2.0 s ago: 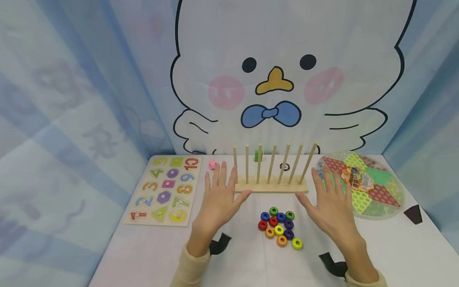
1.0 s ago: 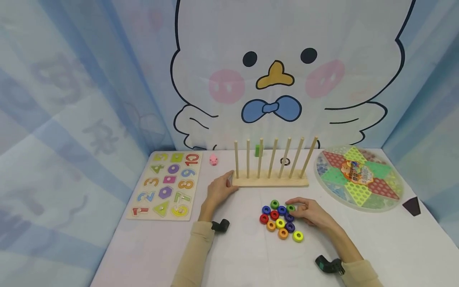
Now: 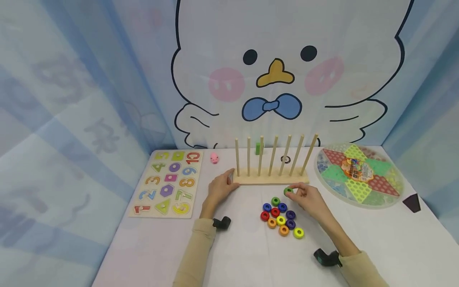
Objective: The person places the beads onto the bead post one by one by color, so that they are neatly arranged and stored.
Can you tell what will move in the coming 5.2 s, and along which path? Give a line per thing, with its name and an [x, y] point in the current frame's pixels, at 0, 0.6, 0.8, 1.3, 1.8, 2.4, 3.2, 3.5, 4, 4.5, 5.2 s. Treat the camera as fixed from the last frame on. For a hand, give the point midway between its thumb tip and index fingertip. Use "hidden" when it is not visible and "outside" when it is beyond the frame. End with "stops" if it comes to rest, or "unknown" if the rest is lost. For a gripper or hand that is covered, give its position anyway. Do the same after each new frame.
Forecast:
green wooden bead: [288, 191] [238, 132] [238, 136] [238, 174] stops
green wooden bead: [275, 202] [275, 202] [275, 202] [275, 202] [275, 202] [275, 200] [241, 144] [238, 135] [237, 142] [238, 171] [238, 171]
right hand: [286, 189] [238, 134] [237, 137] [249, 146] [274, 188] [275, 199] [240, 145] [237, 137] [237, 140] [263, 164] [281, 204]

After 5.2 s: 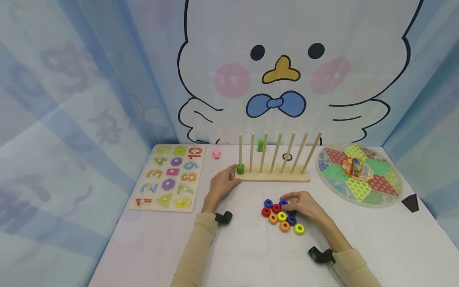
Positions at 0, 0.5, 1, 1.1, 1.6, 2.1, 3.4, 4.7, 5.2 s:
blue wooden bead: [283, 203] [280, 191] [259, 142] [258, 134] [254, 131] [250, 170] stops
blue wooden bead: [268, 203] [268, 203] [268, 203] [268, 203] [268, 203] [268, 203] [268, 202] [255, 127] [254, 134]
right hand: [282, 201] [279, 190] [260, 143] [258, 136] [253, 131] [256, 134] [269, 202] [255, 128] [254, 134]

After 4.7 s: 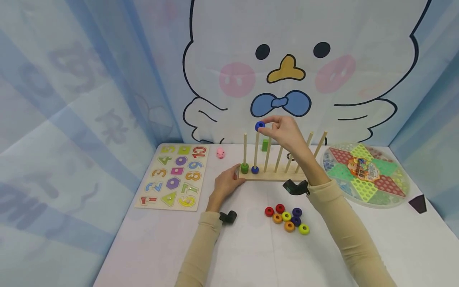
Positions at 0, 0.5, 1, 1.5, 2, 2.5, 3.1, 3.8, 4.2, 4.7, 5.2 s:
blue wooden bead: [260, 126] [258, 133] [255, 166] stops
dark purple wooden bead: [297, 212] [297, 212] [297, 212] [297, 212] [297, 210] [296, 204] [276, 137] [271, 132] [265, 169] stops
right hand: [260, 127] [259, 133] [282, 157] [294, 201] [297, 208] [295, 201] [276, 137] [271, 131] [277, 149] [291, 196] [297, 217]

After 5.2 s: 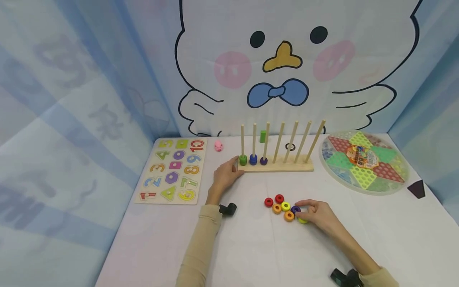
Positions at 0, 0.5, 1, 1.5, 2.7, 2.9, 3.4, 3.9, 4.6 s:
dark purple wooden bead: [296, 210] [291, 191] [273, 135] [269, 123] [264, 157] stops
red wooden bead: [279, 199] [279, 199] [279, 199] [279, 199] [279, 199] [279, 198] [280, 185] [284, 131] [281, 133]
right hand: [296, 208] [290, 189] [272, 136] [268, 122] [279, 192] [278, 197] [278, 184] [283, 133] [285, 120]

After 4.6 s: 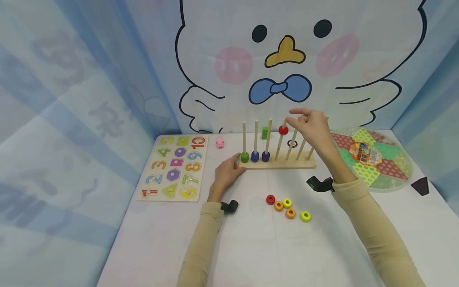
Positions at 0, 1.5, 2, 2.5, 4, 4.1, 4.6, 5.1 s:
red wooden bead: [283, 130] [276, 158] stops
red wooden bead: [270, 199] [271, 196] [287, 134] [287, 117] [277, 154] stops
yellow wooden bead: [306, 216] [306, 216] [306, 216] [306, 216] [305, 214] [305, 214] [299, 175] [308, 112]
right hand: [288, 116] [270, 194] [287, 136] [287, 117] [303, 210] [303, 212] [297, 174] [304, 114]

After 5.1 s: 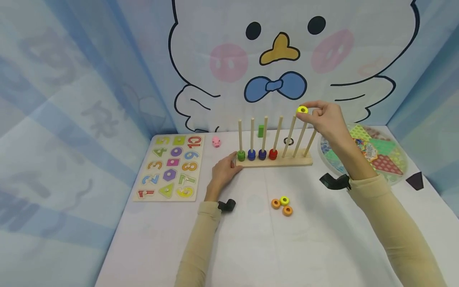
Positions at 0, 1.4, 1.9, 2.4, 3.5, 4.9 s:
yellow wooden bead: [303, 110] [283, 155] stops
yellow wooden bead: [285, 201] [285, 201] [285, 198] [298, 133] [284, 151] [284, 151]
right hand: [299, 112] [284, 187] [283, 195] [296, 134] [297, 122] [283, 208]

